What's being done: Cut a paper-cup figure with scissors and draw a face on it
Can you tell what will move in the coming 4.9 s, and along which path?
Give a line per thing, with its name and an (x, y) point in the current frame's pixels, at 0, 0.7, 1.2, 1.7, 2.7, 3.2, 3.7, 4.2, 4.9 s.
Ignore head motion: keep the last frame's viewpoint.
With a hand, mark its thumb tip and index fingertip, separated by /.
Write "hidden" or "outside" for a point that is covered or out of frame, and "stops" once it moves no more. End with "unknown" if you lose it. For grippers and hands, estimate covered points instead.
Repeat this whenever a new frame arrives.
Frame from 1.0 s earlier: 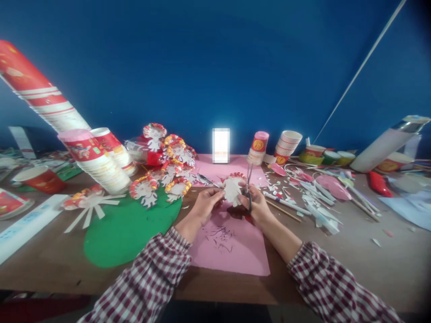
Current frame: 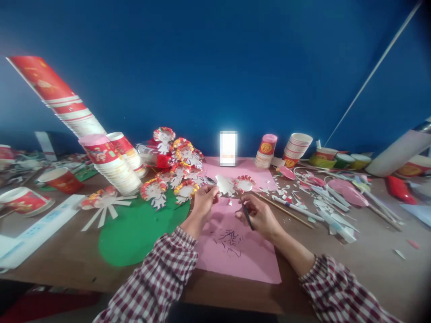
white paper-cup cutout figure: (224, 186) (225, 185) (228, 186) (228, 187) (229, 187) (229, 187) (229, 187) (222, 181) (233, 190)
black-handled scissors: (244, 209) (244, 210) (250, 202) (251, 201) (250, 203) (248, 203) (251, 200) (248, 197) (241, 208)
left hand: (221, 187)/(219, 190) (220, 188)/(220, 190) (224, 191)/(223, 192) (224, 190)/(222, 191) (224, 191)/(223, 192) (224, 191)/(223, 192) (225, 191)/(223, 192) (220, 185)/(219, 187) (229, 192)/(231, 193)
right hand: (235, 216)/(240, 205) (237, 215)/(241, 200) (242, 206)/(257, 211) (244, 206)/(255, 206) (247, 208)/(258, 212) (239, 215)/(251, 209) (242, 207)/(257, 208) (243, 203)/(247, 209) (236, 213)/(238, 206)

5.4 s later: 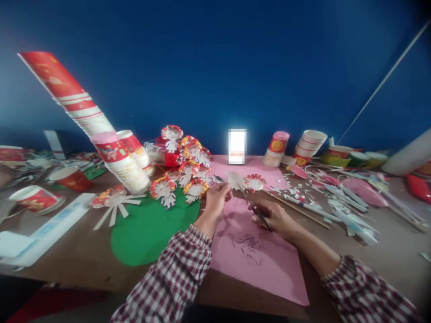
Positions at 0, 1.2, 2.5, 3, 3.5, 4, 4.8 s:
white paper-cup cutout figure: (236, 181) (247, 183) (251, 186) stops
left hand: (233, 184)/(230, 187) (240, 187)/(238, 189) (246, 191)/(243, 194) stops

